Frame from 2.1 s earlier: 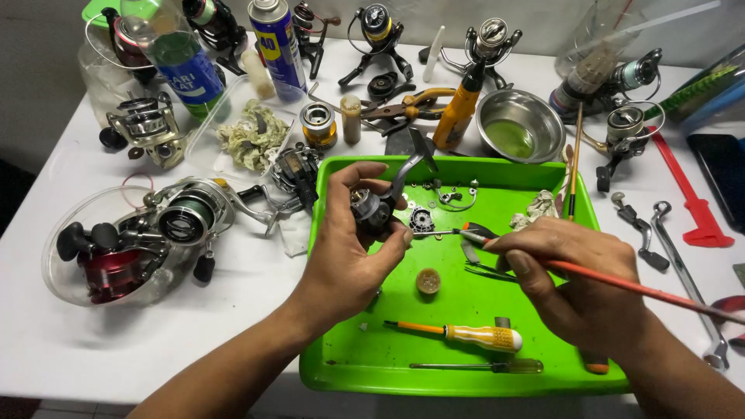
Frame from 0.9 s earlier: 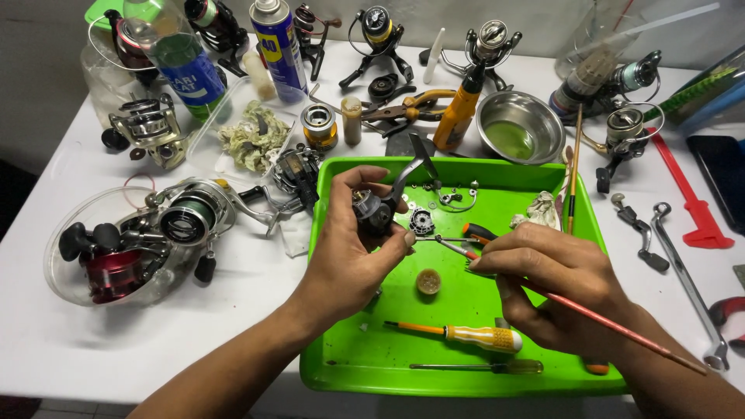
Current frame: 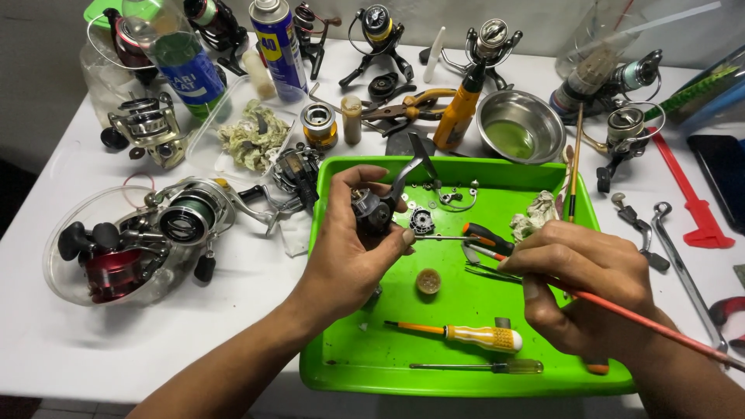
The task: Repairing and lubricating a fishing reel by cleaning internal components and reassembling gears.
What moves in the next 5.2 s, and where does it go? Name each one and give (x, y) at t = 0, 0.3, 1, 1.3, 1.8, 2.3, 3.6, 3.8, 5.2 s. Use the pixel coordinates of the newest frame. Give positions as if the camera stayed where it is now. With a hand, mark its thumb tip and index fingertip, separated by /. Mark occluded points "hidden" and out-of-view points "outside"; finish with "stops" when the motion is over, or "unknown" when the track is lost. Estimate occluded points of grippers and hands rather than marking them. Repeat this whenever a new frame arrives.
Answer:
dark grey fishing reel body: (375, 214) (376, 216) (378, 217) (378, 217) (379, 219) (381, 219) (379, 219) (381, 221) (398, 229)
red-handled paintbrush: (608, 305) (602, 306) (593, 302) (611, 297) (595, 246) (605, 238) (625, 234) (621, 236) (524, 270)
thin metal reel shaft: (440, 237) (442, 240) (444, 245) (444, 244) (445, 247) (446, 247) (445, 246) (447, 249) (448, 293)
left hand: (408, 234)/(383, 181) (411, 235)/(386, 182) (412, 238)/(390, 184) (411, 236)/(388, 184) (413, 239)/(392, 184) (413, 240)/(392, 184) (411, 240)/(392, 184) (413, 240)/(395, 183) (432, 262)/(412, 196)
right hand: (532, 275)/(508, 268) (522, 272)/(496, 265) (515, 272)/(492, 268) (531, 272)/(510, 273) (511, 248)/(486, 245) (521, 240)/(499, 239) (550, 232)/(526, 239) (534, 237)/(513, 241) (480, 248)/(455, 234)

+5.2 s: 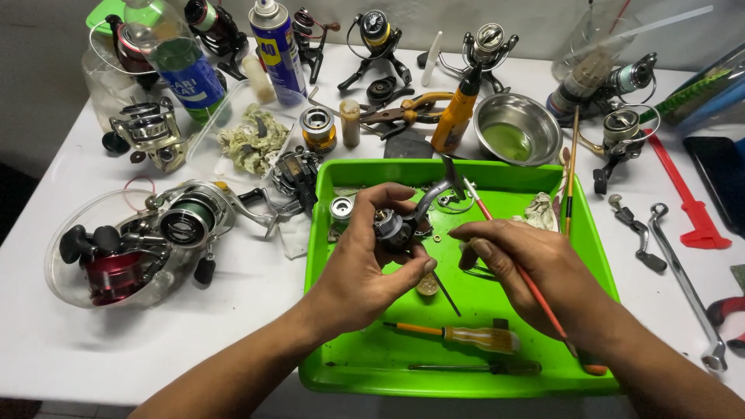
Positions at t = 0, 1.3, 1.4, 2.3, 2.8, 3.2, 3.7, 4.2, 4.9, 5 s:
dark grey fishing reel body: (396, 230) (438, 283) (439, 288) (437, 293) (436, 288) stops
red-handled paintbrush: (520, 270) (628, 236) (611, 236) (546, 238) (521, 247) (513, 242) (520, 232) (523, 231) (508, 232) (507, 228)
thin metal reel shaft: (446, 293) (519, 246) (506, 248) (456, 253) (448, 256) (447, 252) (452, 245) (453, 244) (445, 248) (444, 246)
left hand: (429, 263)/(410, 198) (433, 310)/(456, 276) (431, 315)/(458, 284) (436, 321)/(457, 290) (440, 318)/(451, 282) (436, 315)/(448, 282) (429, 316)/(451, 282) (432, 317)/(453, 286) (417, 306)/(452, 278) (422, 312)/(453, 275)
right hand: (477, 249)/(453, 235) (553, 220)/(553, 208) (535, 221)/(536, 213) (477, 231)/(476, 227) (461, 249)/(459, 249) (455, 240)/(451, 238) (458, 228)/(459, 232) (465, 226)/(462, 231) (451, 230)/(454, 240) (450, 227)/(452, 234)

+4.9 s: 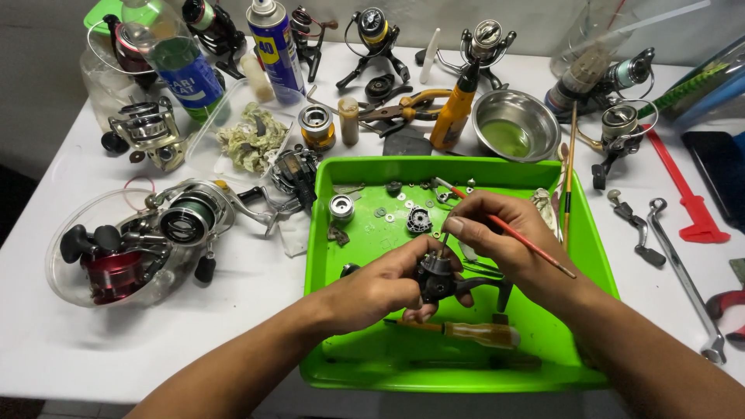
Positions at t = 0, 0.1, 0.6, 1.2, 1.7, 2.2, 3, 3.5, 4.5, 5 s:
dark grey fishing reel body: (436, 280) (436, 281) (435, 281) (436, 284) (435, 283) (435, 288) (438, 301) (435, 307) (437, 287) (435, 282)
red-handled paintbrush: (506, 227) (505, 224) (498, 224) (500, 224) (495, 225) (499, 226) (508, 236) (508, 241) (498, 229) (488, 225)
thin metal reel shaft: (443, 244) (443, 242) (442, 241) (445, 243) (444, 244) (446, 249) (453, 258) (452, 264) (445, 248) (440, 243)
left hand: (417, 302)/(451, 274) (422, 308)/(452, 271) (423, 303)/(455, 268) (419, 307)/(463, 269) (418, 304)/(460, 268) (416, 307)/(459, 272) (414, 322)/(471, 284) (406, 325)/(466, 295) (420, 303)/(464, 269) (418, 302)/(457, 271)
right hand: (450, 226)/(453, 236) (449, 223)/(451, 230) (446, 219)/(442, 222) (448, 220)/(446, 228) (450, 220)/(447, 230) (456, 222)/(445, 232) (464, 233)/(457, 251) (463, 239)/(468, 258) (454, 228)/(441, 236) (443, 223)/(439, 235)

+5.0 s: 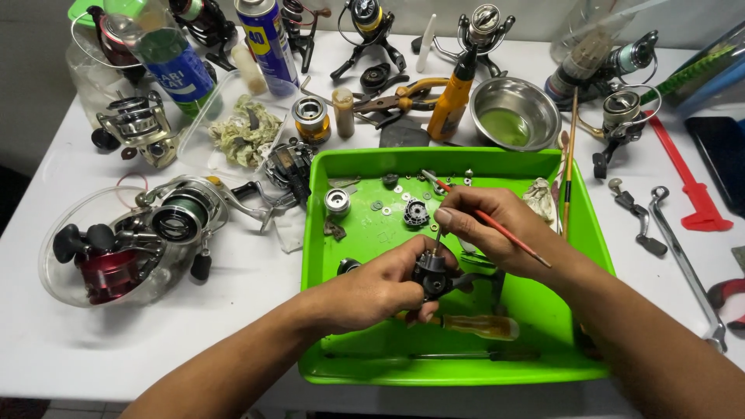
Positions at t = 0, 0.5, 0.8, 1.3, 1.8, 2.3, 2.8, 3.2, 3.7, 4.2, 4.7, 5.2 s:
dark grey fishing reel body: (433, 277) (423, 249) (401, 219) (397, 218) (400, 221) (399, 223) (429, 270) (437, 285) (436, 286) (437, 285) (431, 277) (431, 275)
red-handled paintbrush: (487, 218) (509, 176) (489, 235) (461, 242) (455, 244) (456, 246) (538, 194) (494, 216) (492, 222) (494, 222) (494, 217) (488, 217)
thin metal reel shaft: (438, 237) (415, 200) (373, 177) (366, 176) (375, 178) (373, 179) (427, 218) (441, 237) (442, 241) (445, 242) (437, 237) (436, 236)
left hand: (416, 297)/(455, 265) (407, 276)/(434, 237) (399, 247)/(407, 206) (395, 249)/(401, 200) (401, 246)/(406, 201) (404, 248)/(405, 204) (425, 289)/(446, 262) (425, 310)/(452, 280) (426, 311)/(451, 282) (423, 307)/(453, 279) (441, 305)/(445, 273) (428, 299)/(444, 271)
right hand: (440, 217)/(436, 229) (453, 180)/(450, 157) (428, 249)/(444, 240) (425, 251)/(414, 230) (428, 250)/(416, 241) (429, 254)/(418, 241) (493, 177)/(480, 176) (446, 208)/(435, 219) (446, 216)/(443, 230) (450, 219)/(448, 233) (446, 216)/(445, 224) (443, 213)/(442, 222)

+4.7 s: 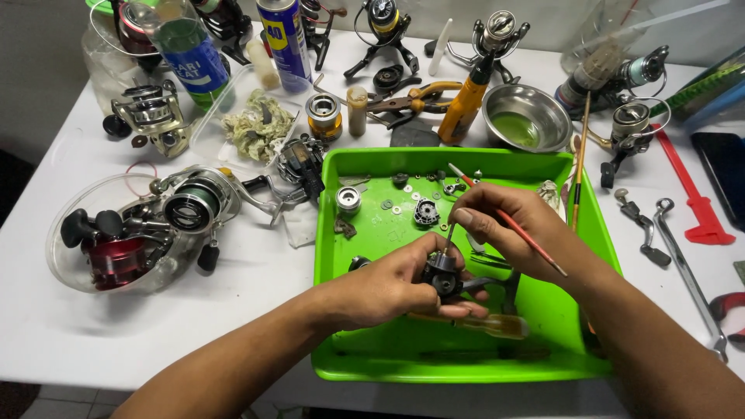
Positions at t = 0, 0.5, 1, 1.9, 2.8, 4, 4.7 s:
dark grey fishing reel body: (441, 277) (441, 275) (442, 273) (442, 272) (352, 173) (377, 185) (358, 174)
red-handled paintbrush: (508, 219) (502, 219) (497, 222) (510, 210) (503, 223) (497, 278) (497, 278)
thin metal reel shaft: (448, 237) (447, 237) (446, 238) (445, 232) (324, 145) (351, 146) (332, 136)
left hand: (450, 305)/(455, 273) (437, 298)/(454, 271) (431, 297)/(465, 262) (429, 297)/(456, 269) (345, 170)/(353, 143) (385, 218)/(387, 153) (375, 205)/(367, 134)
right hand: (458, 216)/(456, 225) (456, 213)/(453, 223) (452, 218)/(451, 231) (465, 208)/(455, 208) (506, 254)/(516, 219) unknown

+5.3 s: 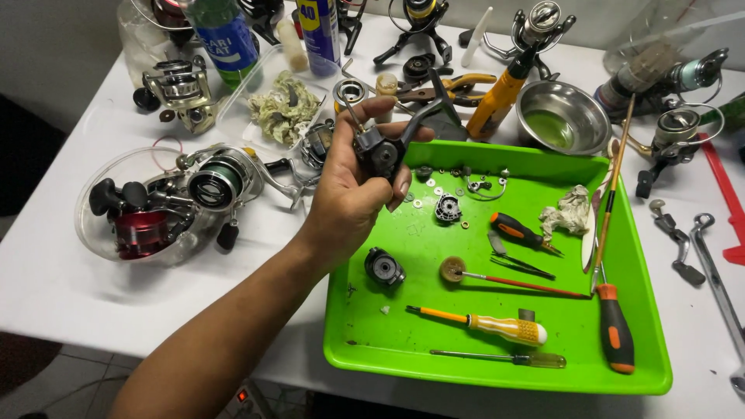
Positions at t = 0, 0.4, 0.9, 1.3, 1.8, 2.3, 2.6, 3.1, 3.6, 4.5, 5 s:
dark grey fishing reel body: (378, 154) (369, 143) (339, 129) (330, 129) (334, 131) (338, 132) (340, 135) (334, 132) (346, 139) (343, 136) (340, 136)
thin metal reel shaft: (353, 114) (338, 102) (304, 95) (293, 93) (299, 94) (302, 95) (304, 97) (298, 94) (312, 100) stops
yellow and white screwdriver: (487, 325) (487, 325) (487, 325) (487, 325) (487, 325) (478, 327) (480, 333) (568, 262) (624, 222) (552, 288) (509, 322)
left hand: (394, 193)/(391, 117) (385, 181)/(379, 103) (352, 160)/(344, 92) (346, 157)/(335, 90) (351, 157)/(341, 95) (351, 162)/(344, 94) (350, 164)/(346, 94) (344, 163)/(338, 91) (357, 170)/(352, 98) (355, 160)/(352, 99) (354, 159)/(349, 99)

